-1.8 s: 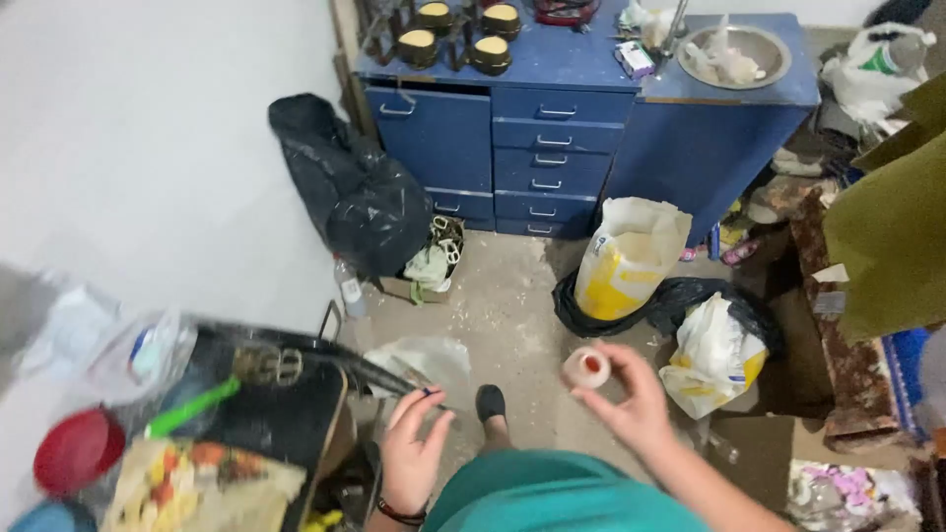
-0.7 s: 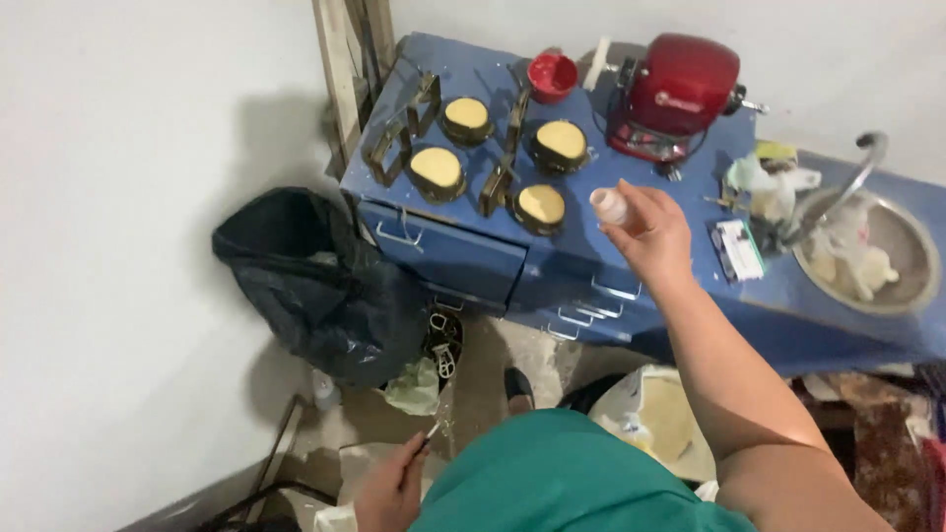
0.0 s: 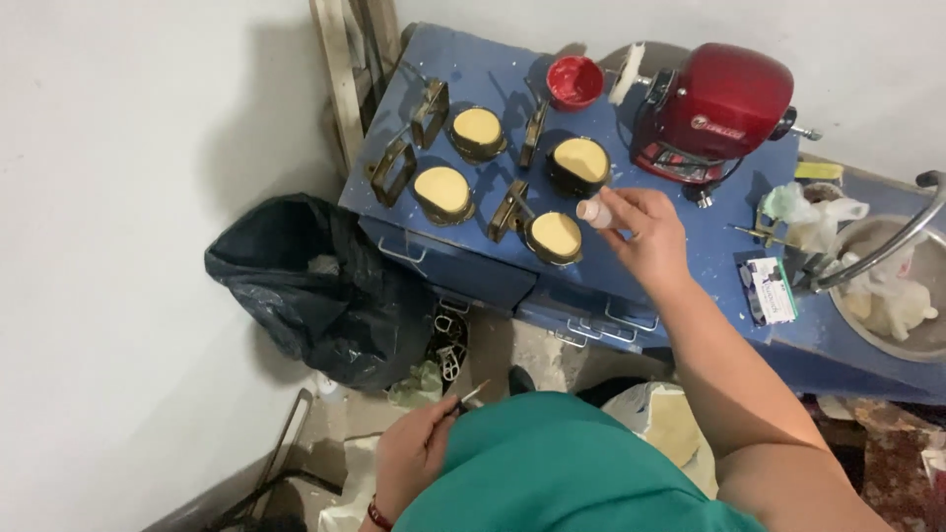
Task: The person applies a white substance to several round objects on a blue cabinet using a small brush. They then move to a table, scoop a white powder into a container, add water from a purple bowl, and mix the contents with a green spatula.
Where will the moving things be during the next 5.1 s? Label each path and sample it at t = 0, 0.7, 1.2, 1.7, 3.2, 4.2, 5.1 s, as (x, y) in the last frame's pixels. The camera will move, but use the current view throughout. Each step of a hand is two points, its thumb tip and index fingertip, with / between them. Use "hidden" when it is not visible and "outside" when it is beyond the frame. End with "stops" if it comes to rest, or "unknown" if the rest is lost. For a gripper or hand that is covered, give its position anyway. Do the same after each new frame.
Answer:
small plastic bottle of pink liquid: (596, 213) (591, 207) (589, 205) (594, 205) (640, 123) (627, 105) (648, 63)
right hand: (599, 224)/(602, 192) (599, 212)/(596, 187) (594, 205)/(594, 185) (601, 204)/(599, 183) (640, 145)/(650, 102) (636, 109)/(631, 89) (637, 86)/(657, 37)

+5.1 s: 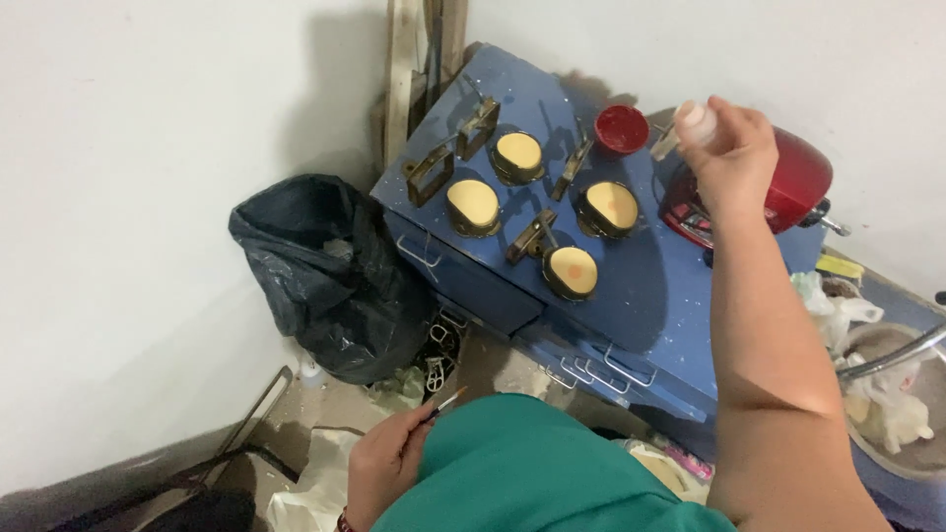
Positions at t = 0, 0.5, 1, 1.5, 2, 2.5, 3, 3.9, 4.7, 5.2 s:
small plastic bottle of pink liquid: (696, 124) (569, 79) (556, 85) (557, 81) (551, 75) (515, 147) (510, 145) (514, 138) (519, 230) (429, 382)
small blue-handled brush: (439, 408) (408, 423) (406, 416) (401, 413) (398, 413) (394, 430) (392, 440) (394, 446) (298, 471) outside
left hand: (425, 425)/(430, 405) (401, 445)/(400, 424) (398, 437)/(398, 416) (392, 433)/(392, 413) (389, 435)/(387, 417) (384, 449)/(387, 427) (384, 461)/(384, 439) (387, 467)/(384, 445) (308, 479)/(308, 464) outside
right hand: (682, 144)/(710, 102) (584, 85)/(574, 55) (569, 89)/(559, 62) (572, 85)/(560, 58) (547, 108)/(549, 55) (525, 156)/(512, 126) (524, 143)/(507, 122) (526, 143)/(512, 119) (515, 247)/(528, 199) (442, 399)/(420, 346)

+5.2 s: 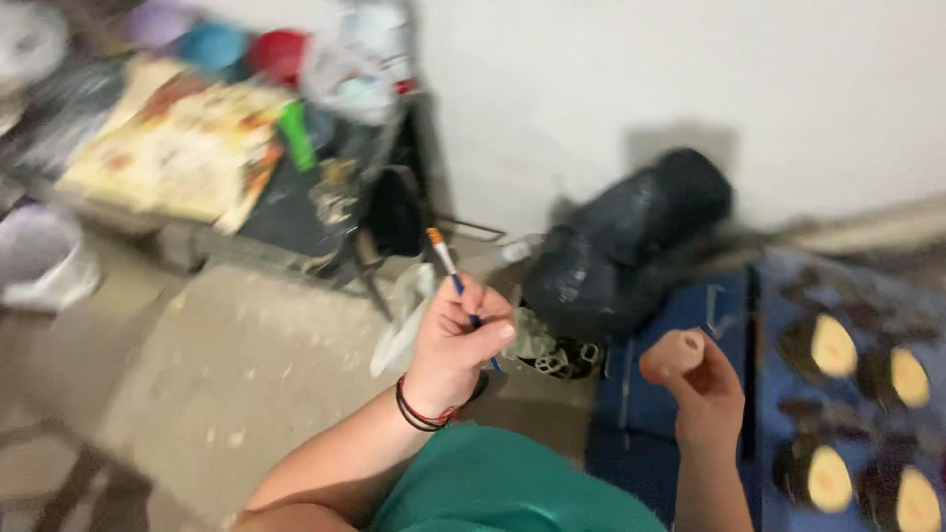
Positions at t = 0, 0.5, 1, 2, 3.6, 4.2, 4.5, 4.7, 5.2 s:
small plastic bottle of pink liquid: (673, 355) (388, 330) outside outside hidden hidden hidden hidden hidden
small blue-handled brush: (460, 290) (90, 487) outside outside outside outside outside outside outside
left hand: (513, 329)/(471, 314) (144, 474)/(104, 497) outside outside outside outside (91, 457)/(118, 459) (220, 451)/(240, 458) (444, 446)/(459, 449)
right hand: (668, 372)/(700, 336) (391, 349)/(392, 303) outside outside outside outside outside outside outside

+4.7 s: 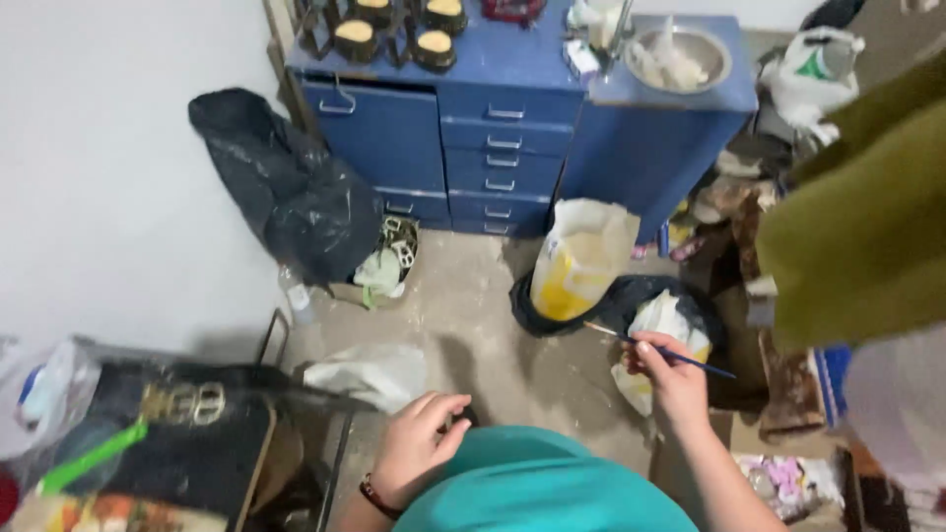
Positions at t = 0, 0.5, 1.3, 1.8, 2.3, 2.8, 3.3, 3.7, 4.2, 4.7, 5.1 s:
small blue-handled brush: (662, 352) (561, 150) (458, 17) (451, 17) (450, 16) (447, 13) (462, 15) outside outside outside outside
left hand: (464, 418)/(468, 398) (445, 239)/(449, 235) (446, 83)/(444, 76) (430, 73)/(431, 70) (422, 69)/(424, 65) (418, 66)/(421, 62) (419, 66)/(423, 62) (418, 66)/(421, 63) (411, 70)/(414, 67) stops
right hand: (642, 342)/(634, 333) (553, 141)/(545, 150) (454, 21)/(450, 27) (444, 24)/(441, 29) (442, 22)/(441, 31) (438, 23)/(437, 29) (456, 21)/(453, 26) outside outside outside outside

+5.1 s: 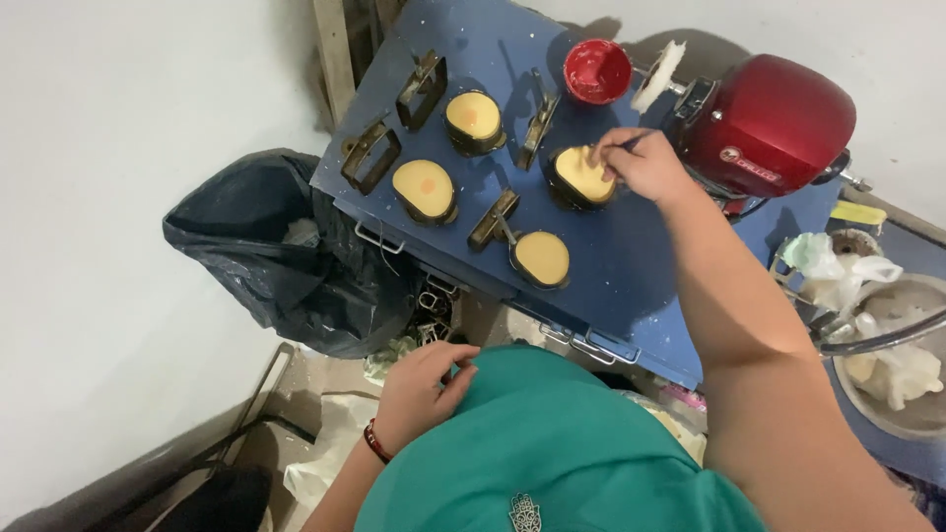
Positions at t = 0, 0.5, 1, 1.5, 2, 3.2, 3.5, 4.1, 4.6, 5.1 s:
small blue-handled brush: (618, 146) (608, 157) (631, 128) (630, 148) (537, 60) (487, 54) (486, 64) (475, 70) (461, 148) (453, 149)
left hand: (473, 370)/(477, 354) (475, 367)/(480, 352) (478, 371)/(483, 355) (475, 376)/(479, 360) (457, 379)/(461, 364) (434, 368)/(437, 355) (434, 370)/(437, 356) (430, 380)/(432, 365) (421, 382)/(424, 368) (421, 391)/(421, 377)
right hand: (610, 149)/(596, 161) (601, 147)/(594, 161) (611, 137)/(612, 148) (615, 149)/(608, 162) (537, 58)/(518, 72) (483, 56)/(473, 70) (483, 68)/(483, 84) (464, 91)/(457, 106) (453, 142)/(447, 153) (446, 155)/(440, 170)

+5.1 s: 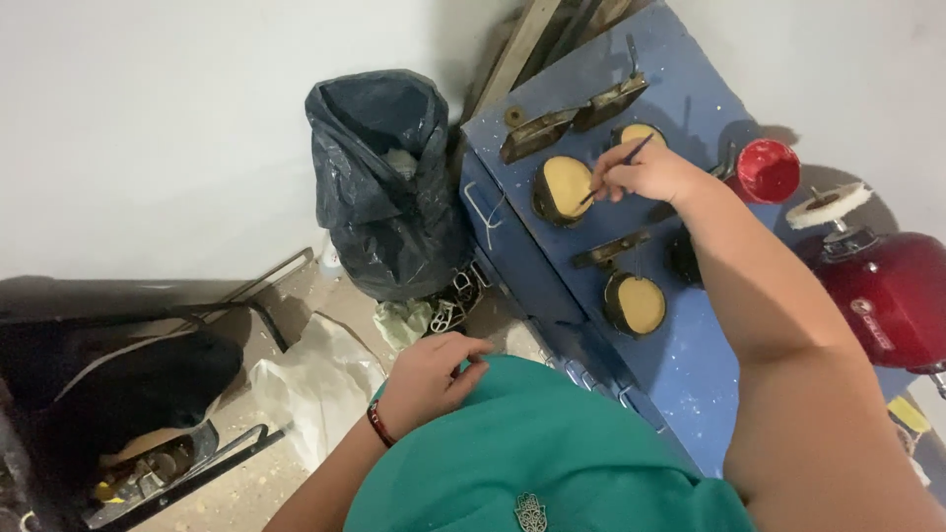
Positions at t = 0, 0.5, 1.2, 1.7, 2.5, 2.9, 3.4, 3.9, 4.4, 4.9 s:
small blue-handled brush: (615, 168) (616, 171) (630, 162) (603, 144) (628, 169) (630, 177) (496, 219) outside outside hidden
left hand: (484, 363)/(490, 351) (480, 366)/(488, 353) (476, 369)/(483, 357) (475, 367)/(480, 358) (464, 373)/(470, 363) (435, 439)/(439, 427) outside outside outside outside
right hand: (606, 170)/(591, 179) (606, 173)/(594, 180) (621, 162)/(609, 171) (589, 150)/(576, 156) (613, 177)/(598, 180) (613, 184)/(606, 179) (486, 221)/(473, 216) outside outside outside

